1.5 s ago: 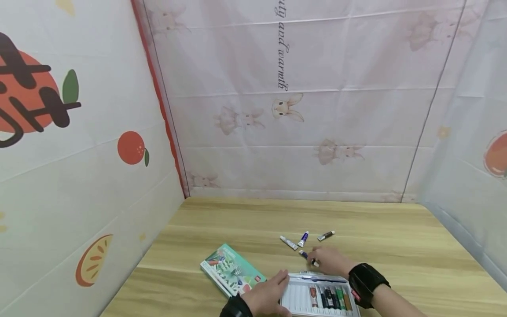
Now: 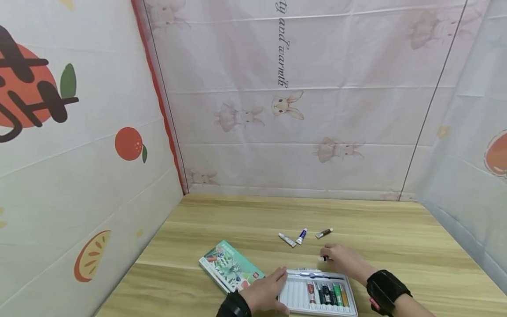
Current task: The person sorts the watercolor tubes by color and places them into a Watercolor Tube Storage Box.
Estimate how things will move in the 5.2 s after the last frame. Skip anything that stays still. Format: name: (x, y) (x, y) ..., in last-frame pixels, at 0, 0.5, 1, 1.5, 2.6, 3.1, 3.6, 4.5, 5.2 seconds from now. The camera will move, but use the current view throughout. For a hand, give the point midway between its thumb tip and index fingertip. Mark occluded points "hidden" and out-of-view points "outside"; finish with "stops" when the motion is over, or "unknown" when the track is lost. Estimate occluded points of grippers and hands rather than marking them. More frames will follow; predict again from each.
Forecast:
dark blue paint tube: (326, 258) (313, 265) (306, 275) (299, 288) (305, 298) (307, 298) (307, 298) (308, 298) (306, 291)
right hand: (319, 260) (307, 266) (300, 278) (292, 289) (295, 299) (298, 301) (300, 303) (300, 289) (322, 237)

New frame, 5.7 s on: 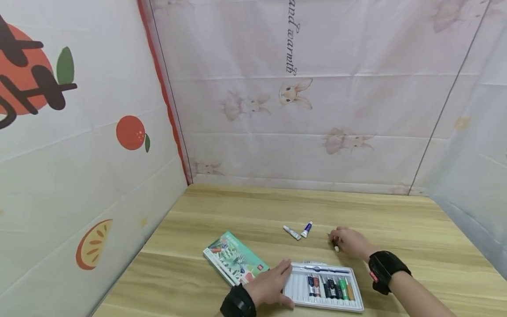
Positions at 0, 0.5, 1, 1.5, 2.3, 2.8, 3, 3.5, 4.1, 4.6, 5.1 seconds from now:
dark blue paint tube: (311, 285) (311, 285) (311, 285) (311, 285) (311, 285) (312, 289) (312, 285) (315, 283) (335, 256) hidden hidden
reddish-brown paint tube: (317, 285) (317, 285) (317, 285) (317, 285) (317, 285) (317, 289) (318, 290) (320, 285) (338, 262) hidden hidden
right hand: (329, 241) (328, 247) (328, 249) (317, 253) (307, 280) (309, 284) (310, 284) (312, 280) (336, 256) (309, 262) (313, 258)

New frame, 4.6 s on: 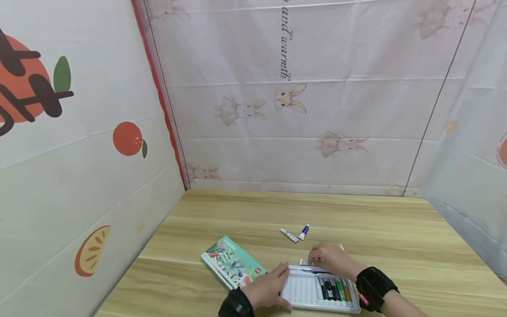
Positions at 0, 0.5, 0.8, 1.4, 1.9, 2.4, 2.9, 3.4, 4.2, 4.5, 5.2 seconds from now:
pale gray paint tube: (307, 262) (315, 259) (312, 258) (311, 256) (310, 269) (311, 290) (316, 295) (318, 295) (315, 288) stops
right hand: (306, 263) (310, 260) (307, 257) (305, 257) (305, 269) (306, 291) (309, 292) (309, 294) (301, 252) (285, 231) (287, 235)

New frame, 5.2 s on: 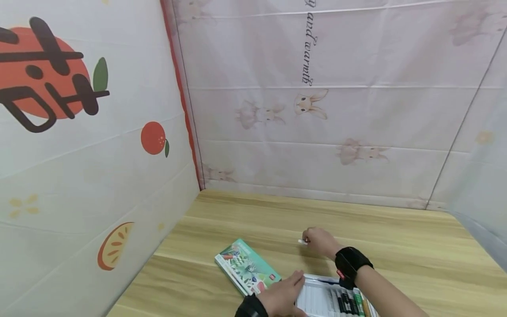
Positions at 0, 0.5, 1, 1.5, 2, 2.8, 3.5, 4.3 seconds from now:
reddish-brown paint tube: (359, 274) (359, 274) (359, 274) (359, 274) (359, 274) (354, 276) (350, 272) (341, 269)
white paint tube: (303, 241) (316, 263) (317, 287) (321, 302) (324, 302) stops
right hand: (302, 242) (312, 264) (313, 288) (315, 303) (319, 303) (352, 276) (346, 271) (334, 269)

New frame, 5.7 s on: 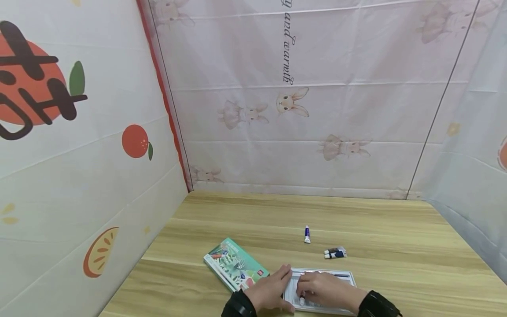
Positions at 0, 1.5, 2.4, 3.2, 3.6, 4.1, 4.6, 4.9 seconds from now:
dark blue paint tube: (334, 255) (334, 255) (334, 259) (312, 269) (304, 281) (300, 296) (299, 298) (301, 299)
right hand: (296, 296) (330, 257) (326, 258) (304, 269) (298, 281) (293, 297) (290, 297) (295, 294)

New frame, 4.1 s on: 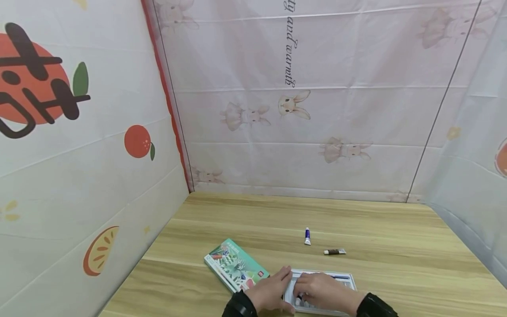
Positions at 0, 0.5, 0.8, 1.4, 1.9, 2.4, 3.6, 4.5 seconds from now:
dark brown paint tube: (335, 252) (335, 252) (335, 252) (335, 252) (335, 252) (335, 252) (331, 252) (322, 260)
right hand: (293, 298) (290, 298) (295, 295) (294, 293) (295, 296) (294, 295) (325, 251) (317, 262)

